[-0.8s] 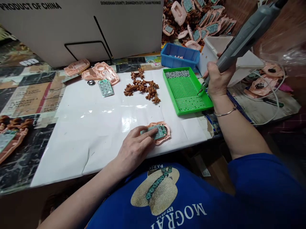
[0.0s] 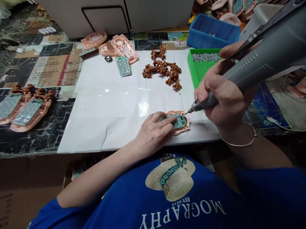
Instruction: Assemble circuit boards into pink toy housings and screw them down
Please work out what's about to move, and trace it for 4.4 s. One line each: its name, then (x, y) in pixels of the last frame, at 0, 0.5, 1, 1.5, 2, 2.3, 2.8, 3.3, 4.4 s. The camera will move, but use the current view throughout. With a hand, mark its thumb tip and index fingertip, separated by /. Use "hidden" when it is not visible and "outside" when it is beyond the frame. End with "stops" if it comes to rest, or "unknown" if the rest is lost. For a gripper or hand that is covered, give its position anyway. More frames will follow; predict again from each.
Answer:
gray electric screwdriver: (256, 64) (247, 62) (243, 62) (267, 38) outside outside outside outside hidden
left hand: (174, 129)/(171, 132) (173, 129)/(170, 133) (173, 129)/(172, 132) (174, 129)/(173, 128) (173, 129)/(174, 128) (173, 129)/(172, 131) (166, 131)/(172, 128) (167, 131)/(172, 128) (165, 130)/(163, 103)
right hand: (205, 80)/(221, 55) (198, 79)/(212, 59) (193, 85)/(204, 71) (190, 91)/(199, 76) unknown

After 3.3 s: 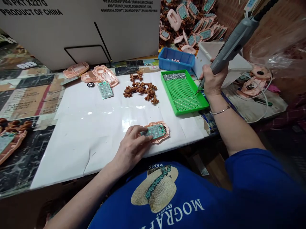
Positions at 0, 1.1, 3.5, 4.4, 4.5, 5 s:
gray electric screwdriver: (232, 46) hidden hidden (205, 76) stops
pink toy housing with circuit board: (155, 132) (150, 136) (139, 135) (108, 137) (107, 138) (89, 143)
brown plastic antler piece: hidden hidden hidden hidden (128, 88) (123, 129)
left hand: (149, 141)/(153, 138) (148, 141)/(141, 118) (145, 143)/(132, 121) (114, 145)/(105, 128) (113, 145)/(102, 128) (123, 135)/(125, 127)

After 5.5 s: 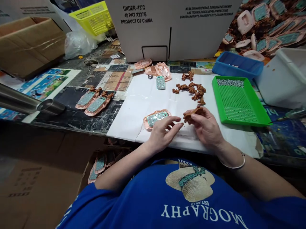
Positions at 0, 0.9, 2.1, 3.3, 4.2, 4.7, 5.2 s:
pink toy housing with circuit board: (157, 119) (172, 123) (173, 123) (109, 130) (83, 101) stops
brown plastic antler piece: (192, 115) (186, 117) (186, 124) (128, 120) (95, 91) stops
pink toy housing shell: (143, 64) (143, 64) (143, 64) (143, 64) (143, 64) (145, 64) (140, 49)
left hand: (181, 124)/(180, 120) (176, 131)/(175, 118) (176, 131)/(176, 119) (119, 135)/(110, 115) (123, 83)/(118, 74) (143, 61)/(139, 59) (147, 54)/(143, 52)
right hand: (190, 115)/(191, 114) (182, 122)/(182, 114) (182, 117)/(181, 117) (184, 118)/(185, 112) (182, 120)/(181, 119) (182, 118)/(181, 122) (183, 115)/(182, 115)

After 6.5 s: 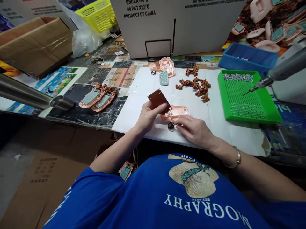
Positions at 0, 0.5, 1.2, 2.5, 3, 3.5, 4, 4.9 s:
pink toy housing shell: (175, 114) (174, 110) (187, 121) (183, 121) (182, 121) (187, 127) (184, 121) (186, 124)
green circuit board with brown back: (159, 101) (162, 112) (182, 123) (177, 115) (177, 116) (185, 112) (208, 107) (209, 112)
small round black speaker: (171, 126) (186, 123) (198, 131) (189, 128) (188, 127) (189, 128) (192, 125) (192, 126)
left hand: (169, 105)/(167, 103) (168, 115)/(168, 106) (189, 126)/(192, 123) (178, 117)/(181, 115) (178, 117)/(179, 116) (188, 115)/(189, 123) (192, 131)/(189, 129) (191, 122)/(190, 123)
right hand: (177, 125)/(174, 125) (187, 126)/(180, 120) (199, 132)/(199, 132) (190, 128)/(188, 127) (190, 129)/(188, 129) (188, 119)/(186, 112) (203, 113)/(201, 113) (205, 115)/(202, 117)

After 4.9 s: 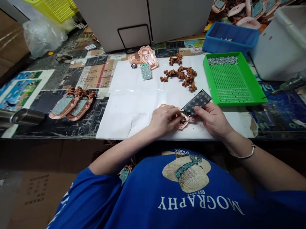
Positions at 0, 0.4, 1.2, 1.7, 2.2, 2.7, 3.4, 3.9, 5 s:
green circuit board with brown back: (197, 103) (197, 101) (194, 110) (191, 113) (188, 111) (183, 110) (175, 112) (173, 121) (174, 121)
left hand: (181, 116)/(180, 117) (185, 119)/(182, 115) (178, 122)/(180, 121) (179, 122)/(178, 124) (179, 121)/(179, 122) (181, 123)/(181, 121) (169, 125)/(169, 100) (176, 132)/(167, 104) (175, 133)/(165, 105)
right hand: (193, 107)/(191, 109) (194, 106)/(192, 108) (190, 114)/(190, 116) (188, 116)/(184, 115) (187, 117)/(184, 115) (181, 116)/(182, 114) (179, 115)/(180, 113) (177, 120)/(174, 119) (178, 128)/(172, 119)

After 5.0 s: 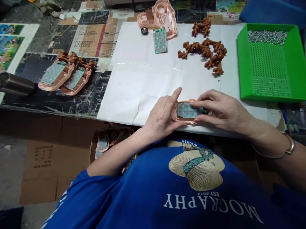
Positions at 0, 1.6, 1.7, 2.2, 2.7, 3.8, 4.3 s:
pink toy housing shell: (190, 111) (197, 111) (201, 110) (211, 109) stops
green circuit board with brown back: (190, 110) (195, 110) (199, 109) (209, 108) stops
small round black speaker: hidden (208, 111) (213, 110) (223, 109) (223, 108) (221, 109) (220, 109)
left hand: (191, 124)/(185, 88) (193, 117)/(196, 114) (198, 116)/(200, 115) (206, 114)/(207, 113) (207, 114)/(207, 114) (209, 116)/(206, 117) (208, 117)/(207, 116)

